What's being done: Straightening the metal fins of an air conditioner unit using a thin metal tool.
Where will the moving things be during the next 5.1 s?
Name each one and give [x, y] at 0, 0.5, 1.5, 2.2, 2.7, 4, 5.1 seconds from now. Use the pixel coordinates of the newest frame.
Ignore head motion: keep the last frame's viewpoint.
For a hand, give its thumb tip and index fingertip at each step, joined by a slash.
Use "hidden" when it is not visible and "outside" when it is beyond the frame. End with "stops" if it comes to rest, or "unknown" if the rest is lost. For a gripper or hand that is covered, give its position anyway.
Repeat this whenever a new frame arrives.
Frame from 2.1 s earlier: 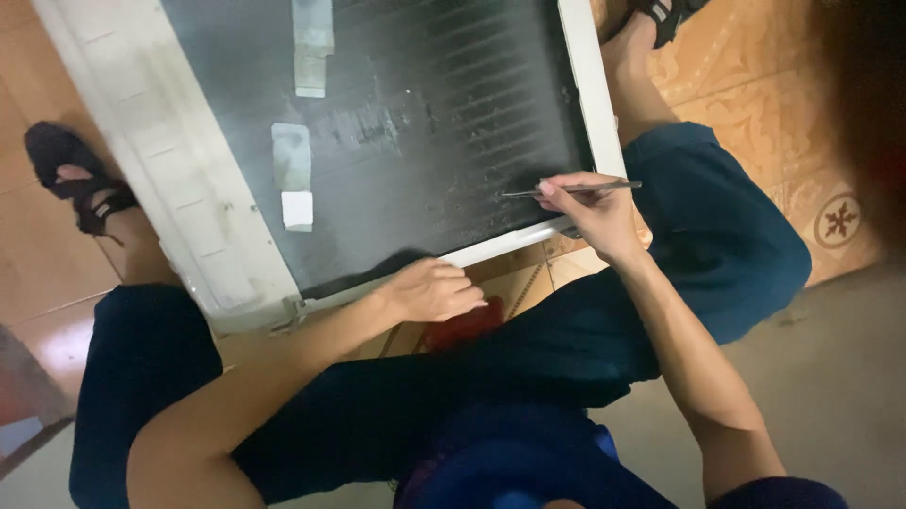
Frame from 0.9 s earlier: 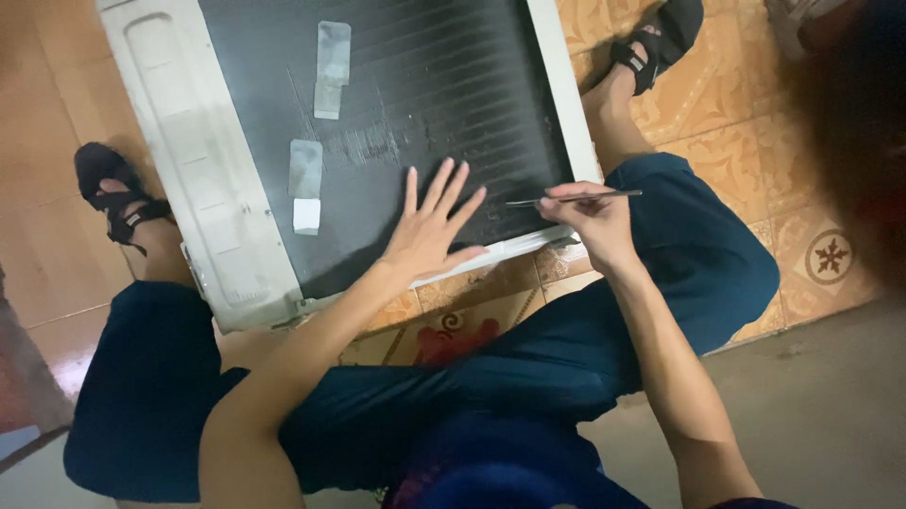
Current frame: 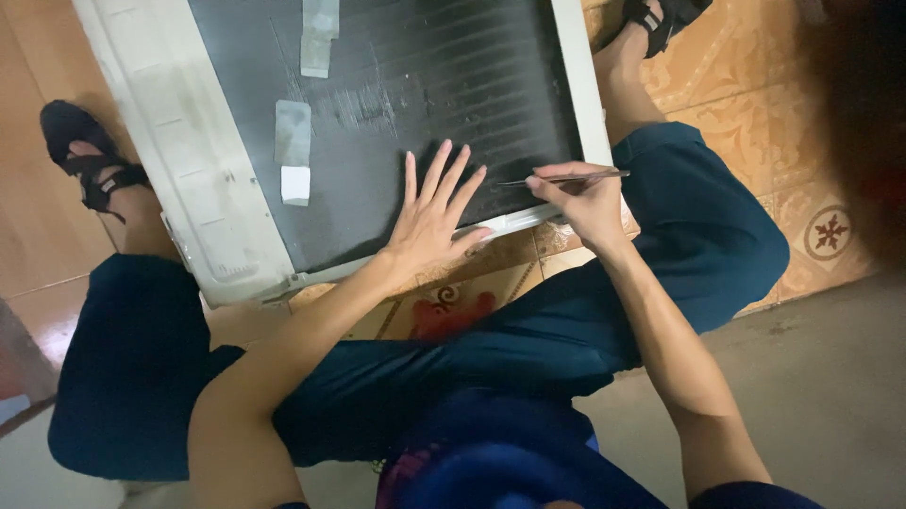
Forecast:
thin metal tweezers: [565, 178] [566, 175] [558, 183] [555, 181] [562, 182] [600, 164] [590, 163]
left hand: [491, 228]/[484, 169] [494, 227]/[489, 172] [489, 193]/[486, 193] [480, 205]/[468, 207] [483, 199]/[478, 190] [495, 184]/[491, 174] [501, 205]/[507, 198]
right hand: [528, 185]/[538, 174] [530, 180]/[545, 166] [534, 188]/[537, 176] [530, 183]/[536, 173] [539, 188]/[548, 168] [574, 165]/[589, 152] [564, 169]/[570, 157]

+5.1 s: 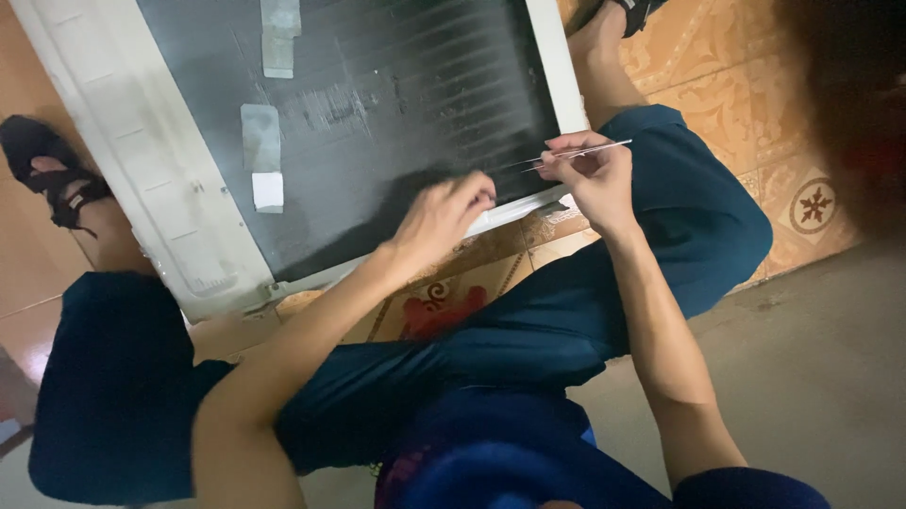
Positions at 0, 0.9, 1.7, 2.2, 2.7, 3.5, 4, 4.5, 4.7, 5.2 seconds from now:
thin metal tweezers: [572, 153] [565, 165] [567, 165] [580, 161] [586, 163] [537, 187] [522, 183] [479, 136] [467, 132] [471, 141]
left hand: [485, 200]/[490, 193] [475, 278]/[471, 271] [472, 238]/[471, 234] [501, 184]/[495, 174] [490, 169]/[482, 170] [416, 291]/[405, 285] [414, 257]/[408, 236] [437, 163]/[409, 97] [442, 161]/[414, 90] [444, 160]/[416, 90]
right hand: [546, 160]/[551, 147] [545, 176]/[549, 163] [539, 167]/[547, 165] [551, 163]/[564, 152] [561, 163]/[571, 152] [514, 200]/[524, 183] [496, 189]/[505, 188] [469, 136]/[461, 124] [471, 147]/[454, 131] [476, 159]/[459, 142]

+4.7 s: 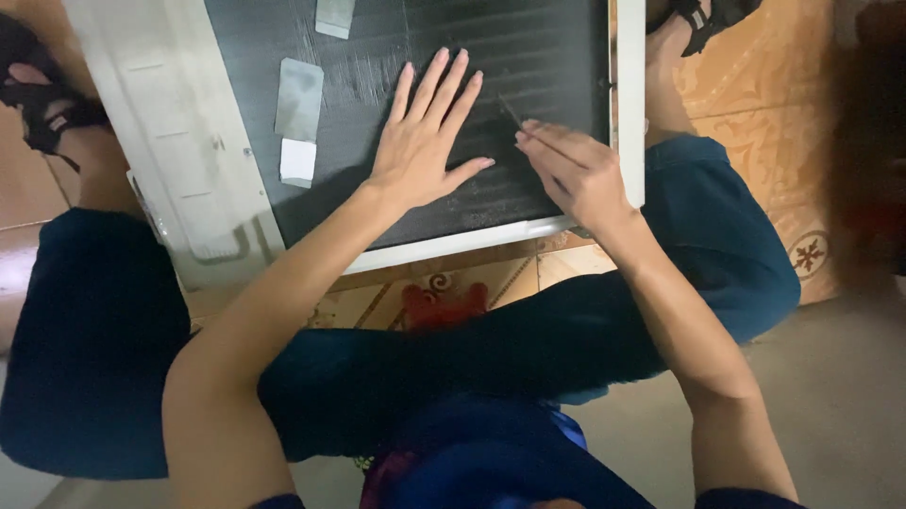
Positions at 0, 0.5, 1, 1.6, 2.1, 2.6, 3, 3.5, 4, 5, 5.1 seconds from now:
thin metal tweezers: [535, 140] [535, 149] [527, 160] [538, 155] [538, 156] [536, 156] [536, 156] [538, 163] [538, 157] [552, 161] [551, 160]
right hand: [534, 156]/[522, 136] [535, 169]/[522, 149] [526, 170]/[520, 158] [536, 175]/[531, 157] [530, 165]/[529, 158] [536, 175]/[525, 154] [536, 178]/[528, 157] [531, 168]/[533, 154] [536, 176]/[531, 159] [541, 166]/[551, 150] [540, 167]/[548, 152]

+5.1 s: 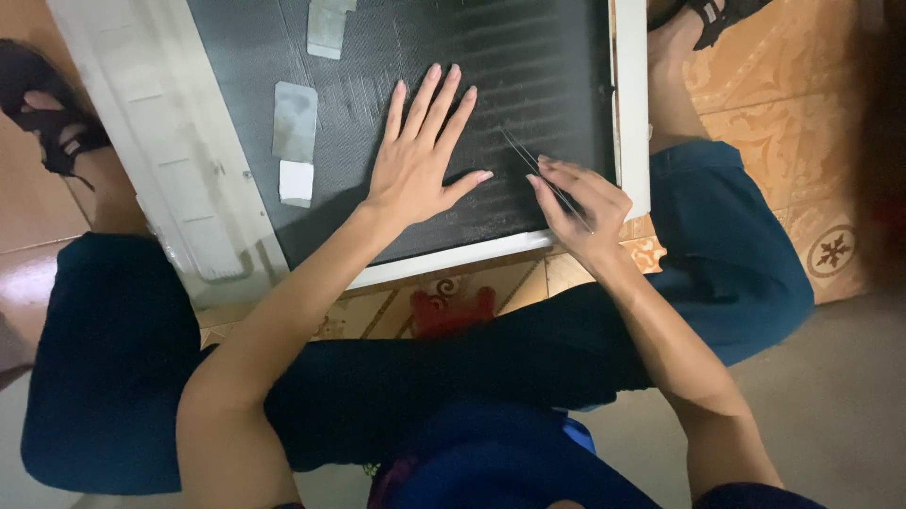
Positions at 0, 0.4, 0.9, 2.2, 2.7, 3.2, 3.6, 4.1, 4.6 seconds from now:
thin metal tweezers: [546, 177] [551, 180] [547, 181] [559, 178] [566, 180] stops
left hand: [488, 170]/[470, 90] [490, 170]/[472, 89] [490, 172]/[472, 91] [499, 194]/[515, 132] [505, 187]/[500, 110] [509, 203]/[510, 133] [503, 200]/[513, 128] [497, 167]/[479, 88] [503, 187]/[499, 104]
right hand: [535, 183]/[544, 169] [539, 183]/[545, 172] [535, 186]/[545, 171] [550, 180]/[560, 165] [554, 180]/[563, 167] stops

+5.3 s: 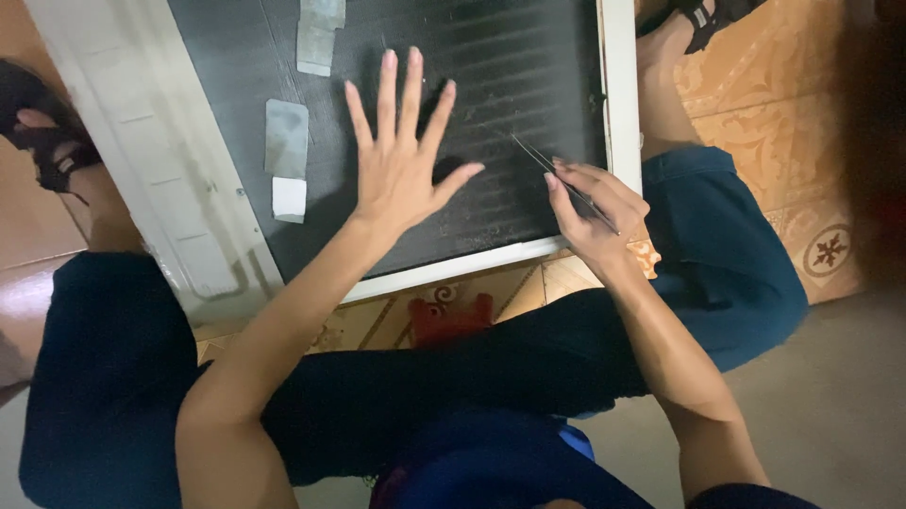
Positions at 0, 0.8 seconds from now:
left hand: [483, 160]/[453, 80] [499, 196]/[494, 120]

